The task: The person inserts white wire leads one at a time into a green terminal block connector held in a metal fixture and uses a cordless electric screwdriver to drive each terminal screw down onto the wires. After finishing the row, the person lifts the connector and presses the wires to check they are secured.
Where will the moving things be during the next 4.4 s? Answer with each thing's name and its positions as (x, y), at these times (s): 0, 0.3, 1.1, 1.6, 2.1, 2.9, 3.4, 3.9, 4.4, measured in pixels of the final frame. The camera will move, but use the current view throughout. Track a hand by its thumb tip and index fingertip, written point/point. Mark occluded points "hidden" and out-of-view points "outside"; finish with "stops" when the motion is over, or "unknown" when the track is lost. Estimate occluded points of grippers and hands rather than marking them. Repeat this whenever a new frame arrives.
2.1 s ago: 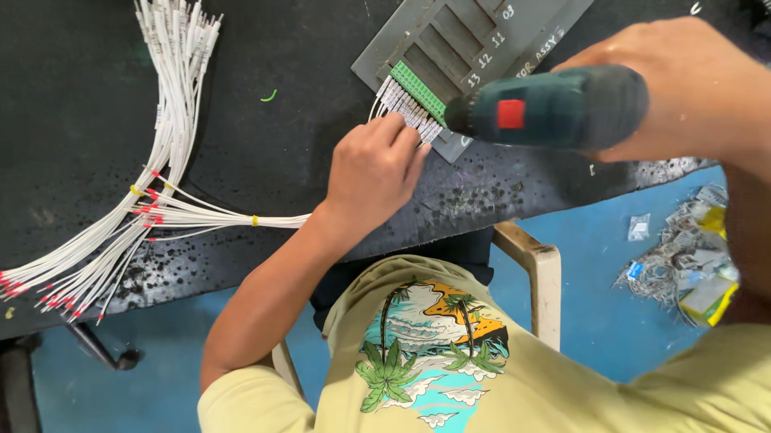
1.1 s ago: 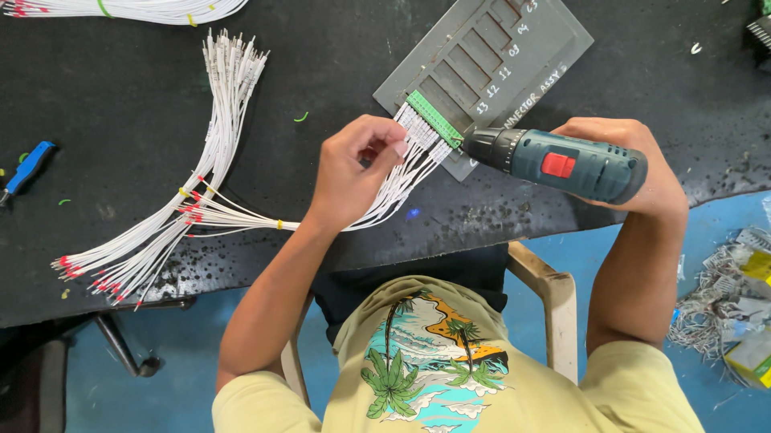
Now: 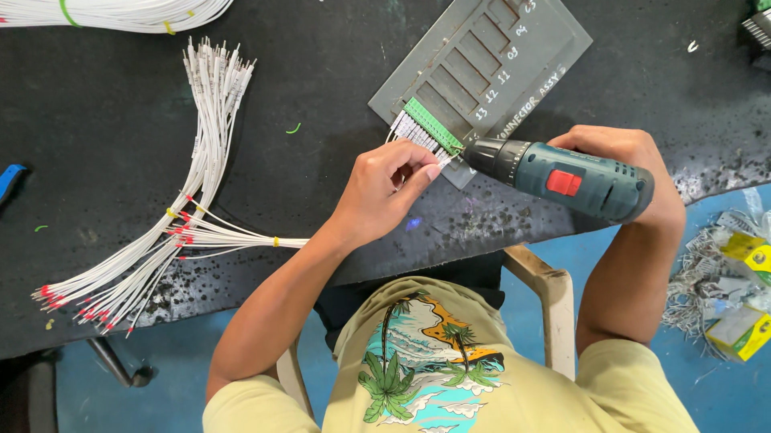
teal cordless electric screwdriver: (563, 177) (564, 179) (564, 181) (566, 186) (569, 185) (577, 172) (579, 162) (579, 161) (553, 155)
left hand: (434, 169)/(431, 167) (432, 172)/(430, 171) (431, 166)/(426, 160) (422, 175)/(415, 174) (418, 179)/(411, 181) (423, 169)/(416, 176) stops
right hand: (560, 183)/(552, 153) (560, 185)/(553, 153) (561, 187)/(551, 154) (561, 190)/(552, 157) (563, 189)/(555, 158) (563, 196)/(563, 168) (564, 194)/(562, 171) (577, 198)/(570, 171) (601, 168)/(577, 122)

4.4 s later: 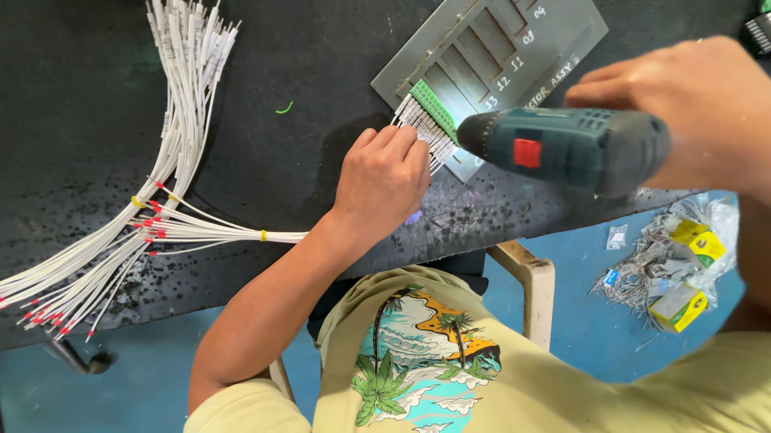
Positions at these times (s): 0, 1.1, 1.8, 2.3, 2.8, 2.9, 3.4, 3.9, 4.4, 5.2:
teal cordless electric screwdriver: (560, 148) (583, 79) (590, 85) stops
green terminal block connector with white wires: (434, 111) (434, 111) (433, 106) (425, 99) (427, 102) (429, 100) (436, 98) (486, 133) (494, 342) (486, 348)
left hand: (422, 161)/(413, 168) (426, 151)/(414, 150) (397, 124)/(383, 135) (423, 117)/(396, 119) (434, 117)/(405, 122) (440, 126)/(406, 110) (442, 113)/(436, 133) (450, 168)/(433, 163) (406, 350)/(388, 340) (400, 355)/(371, 351)
right hand: (603, 162)/(583, 113) (599, 114)/(617, 62) (426, 124)/(447, 94) (418, 92)/(441, 80) (436, 74)/(447, 73) (438, 70)/(448, 72) (449, 44)/(437, 47) (475, 62)/(452, 71) (472, 348)/(474, 331) (472, 351)/(475, 331)

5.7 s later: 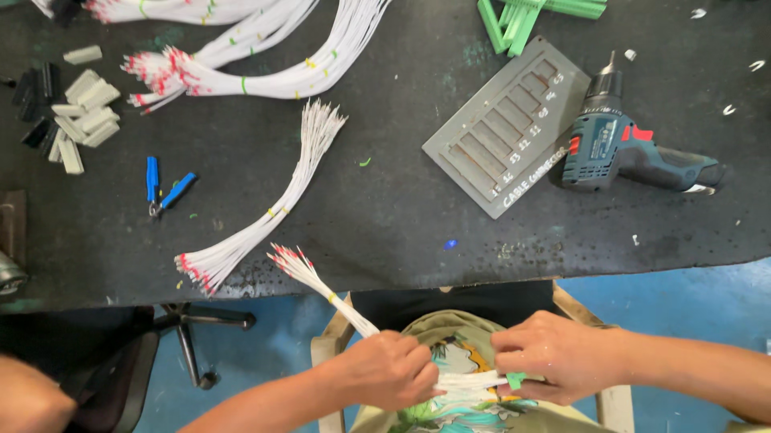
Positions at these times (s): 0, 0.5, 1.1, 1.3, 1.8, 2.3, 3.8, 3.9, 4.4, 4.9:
green terminal block connector with white wires: (514, 380) (543, 282) (482, 112) (478, 138) (473, 183) (474, 182) (466, 176) stops
left hand: (435, 390)/(407, 376) (439, 314)/(416, 314) (459, 172)/(462, 171) (433, 145)/(450, 156) (439, 200)/(442, 199) (443, 208)/(443, 210) (444, 198)/(443, 201) (445, 199)/(447, 197) (445, 201)/(453, 194) (447, 200)/(456, 191)
right hand: (519, 396)/(515, 376) (530, 298)/(530, 284) (476, 116)/(474, 100) (485, 135)/(474, 125) (485, 180)/(472, 171) (484, 180)/(473, 170) (492, 172)/(480, 168) stops

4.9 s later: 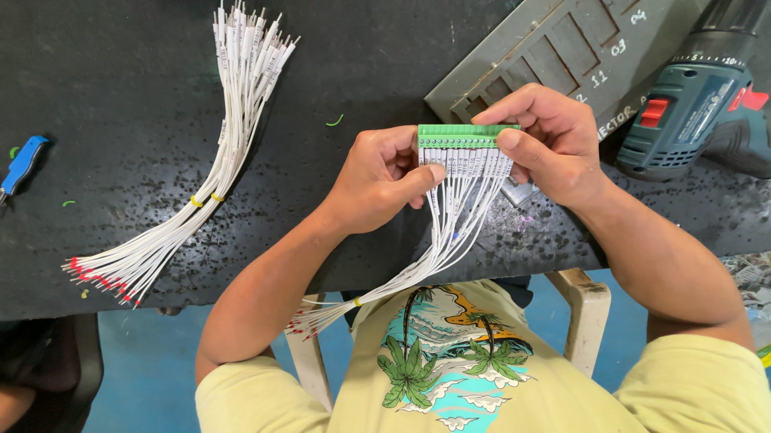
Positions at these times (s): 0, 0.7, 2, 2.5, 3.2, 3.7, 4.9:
green terminal block connector with white wires: (467, 137) (466, 138) (463, 135) (456, 136) (453, 137) stops

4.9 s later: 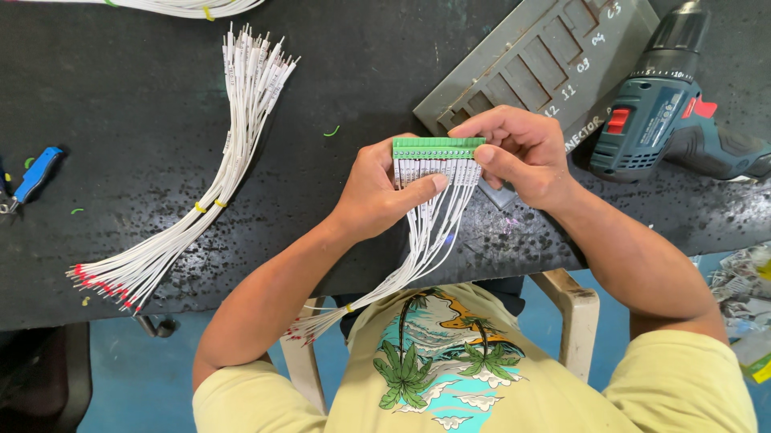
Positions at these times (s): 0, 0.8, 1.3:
left hand: (442, 181)/(441, 163) (437, 179)/(435, 147) (442, 182)/(435, 146)

